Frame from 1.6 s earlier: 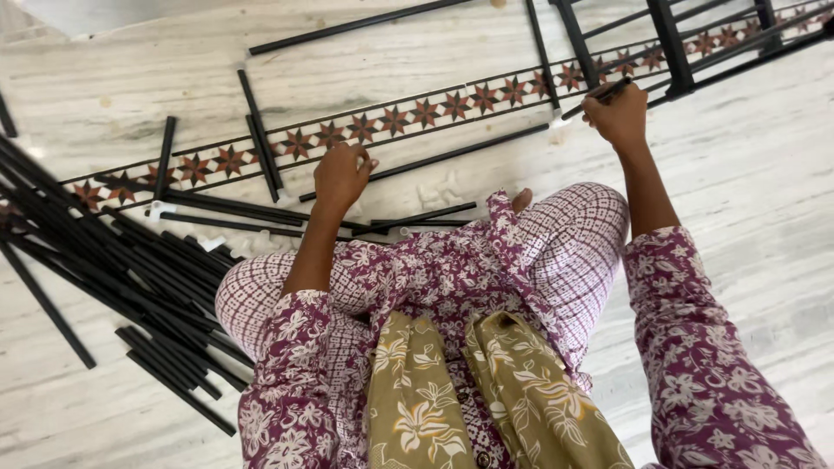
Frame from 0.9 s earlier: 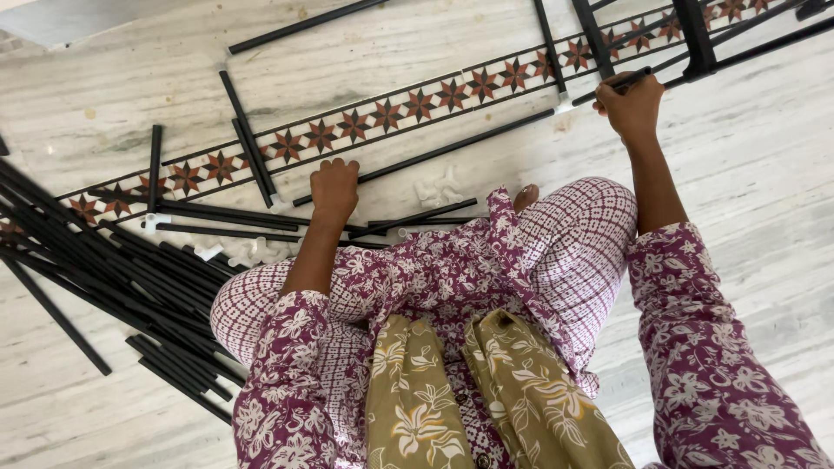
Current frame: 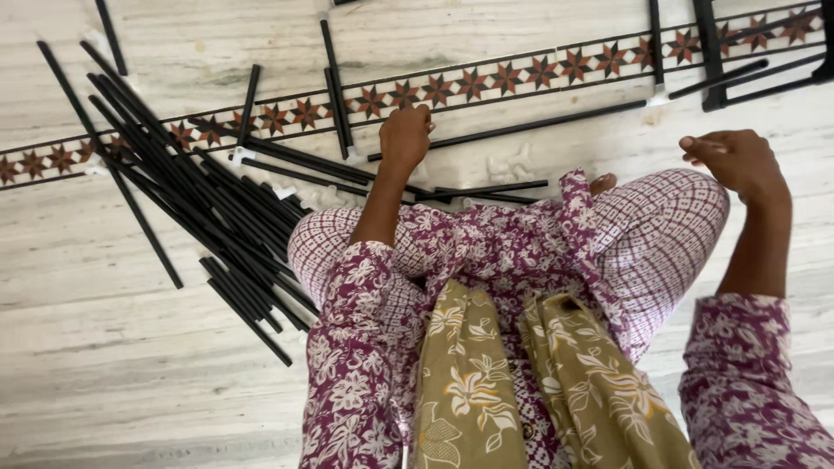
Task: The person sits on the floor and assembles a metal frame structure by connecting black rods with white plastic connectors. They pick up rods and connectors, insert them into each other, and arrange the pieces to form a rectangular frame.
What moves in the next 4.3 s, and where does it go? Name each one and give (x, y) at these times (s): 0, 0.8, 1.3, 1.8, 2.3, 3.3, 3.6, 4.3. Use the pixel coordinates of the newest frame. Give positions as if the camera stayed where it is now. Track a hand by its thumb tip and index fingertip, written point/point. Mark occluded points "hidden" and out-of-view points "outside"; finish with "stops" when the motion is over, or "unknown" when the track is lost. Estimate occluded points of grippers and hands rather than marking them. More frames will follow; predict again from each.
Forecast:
pair of black rods: (491, 193) (491, 193) (491, 193) (491, 193) (491, 193) (458, 191) (453, 193) (466, 168)
left hand: (432, 126)/(424, 126) (451, 222)/(450, 216) (344, 179)/(341, 165) (372, 184)/(366, 183) (395, 201)/(391, 198) (441, 200)/(446, 187) (424, 199)/(429, 192) (423, 202)/(418, 196)
right hand: (682, 144)/(696, 147) (768, 93)/(781, 73) (625, 122)/(631, 111) (637, 117)/(645, 116) (616, 155)/(623, 138) (479, 190)/(478, 181) (479, 188)/(473, 182) (481, 165)/(489, 162)

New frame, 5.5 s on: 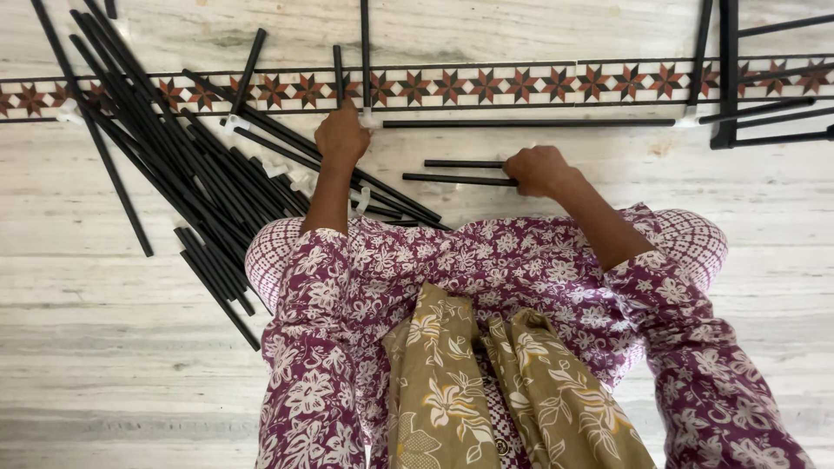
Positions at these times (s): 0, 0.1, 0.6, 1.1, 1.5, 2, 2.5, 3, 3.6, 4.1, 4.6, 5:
pair of black rods: (480, 173) (492, 166) (480, 166) (476, 171) (451, 163) (458, 172) (451, 163) (452, 157) (441, 166) (430, 173) (434, 167) (432, 164)
short black rod: (340, 90) (346, 90) (338, 97) (338, 97) (338, 97) (338, 97) (338, 97) (338, 97) (338, 97) (328, 96) (321, 102) (325, 106)
left hand: (369, 130)/(349, 110) (372, 135)/(352, 127) (414, 173)/(411, 145) (403, 153)/(394, 132) (396, 156)/(383, 141) (407, 170)/(393, 143) (400, 165)/(388, 143) (392, 158)/(380, 142) (328, 119)/(320, 119) (337, 126)/(317, 113) (344, 114)/(333, 110) (347, 116)/(333, 111)
right hand: (525, 188)/(522, 181) (551, 167)/(545, 167) (526, 195)/(531, 183) (502, 173)/(501, 170) (456, 166)/(462, 161) (486, 200)/(490, 166) (491, 182)/(495, 161) (517, 167)/(518, 153) (469, 177)/(475, 163) (457, 184)/(461, 166) (460, 176)/(464, 156) (460, 176)/(463, 157)

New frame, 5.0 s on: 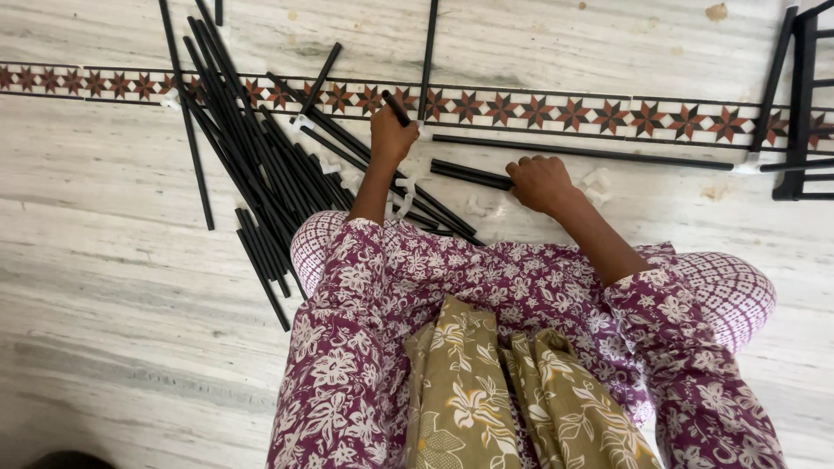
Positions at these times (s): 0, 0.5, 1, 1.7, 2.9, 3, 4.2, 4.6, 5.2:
short black rod: (397, 111) (409, 121) (421, 116) (429, 135) (417, 123) stops
bunch of black rods: hidden hidden hidden hidden (267, 164) (266, 164) (267, 148) (270, 145) (277, 137)
left hand: (416, 123)/(404, 116) (422, 127)/(412, 107) (432, 144)/(419, 117) (445, 147)/(432, 136) (277, 165)/(283, 168) (273, 161)/(279, 162) (295, 157)/(287, 155) (286, 156)/(280, 158) (297, 138)/(290, 151)
right hand: (512, 193)/(518, 176) (509, 198)/(512, 181) (448, 149)/(447, 107) (429, 131)/(430, 122) (527, 201)/(528, 181) (525, 203)/(526, 181) (520, 215)/(521, 191) stops

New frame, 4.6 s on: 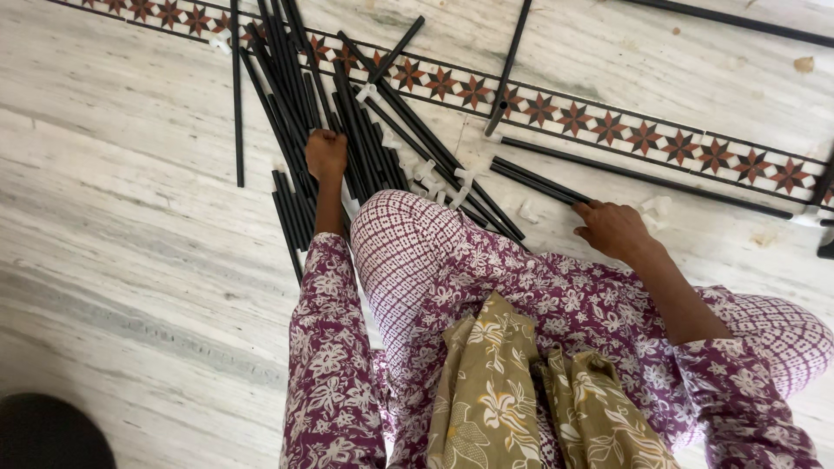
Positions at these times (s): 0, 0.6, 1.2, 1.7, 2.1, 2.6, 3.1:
bunch of black rods: (323, 120) (337, 113) (357, 126) (347, 116) (371, 58) (556, 167) (506, 112)
short black rod: hidden hidden hidden hidden hidden (571, 196) (660, 192)
left hand: (338, 134)/(331, 135) (357, 117)/(347, 129) (391, 147)/(354, 130) (362, 129)/(342, 119) (375, 39)/(362, 8) (580, 161)/(572, 130) (532, 99)/(533, 90)
right hand: (575, 233)/(577, 207) (575, 235)/(576, 210) (575, 237)/(578, 213) (577, 240)/(579, 217) (567, 228)/(570, 207) (573, 203)/(565, 204) (634, 186)/(640, 160)

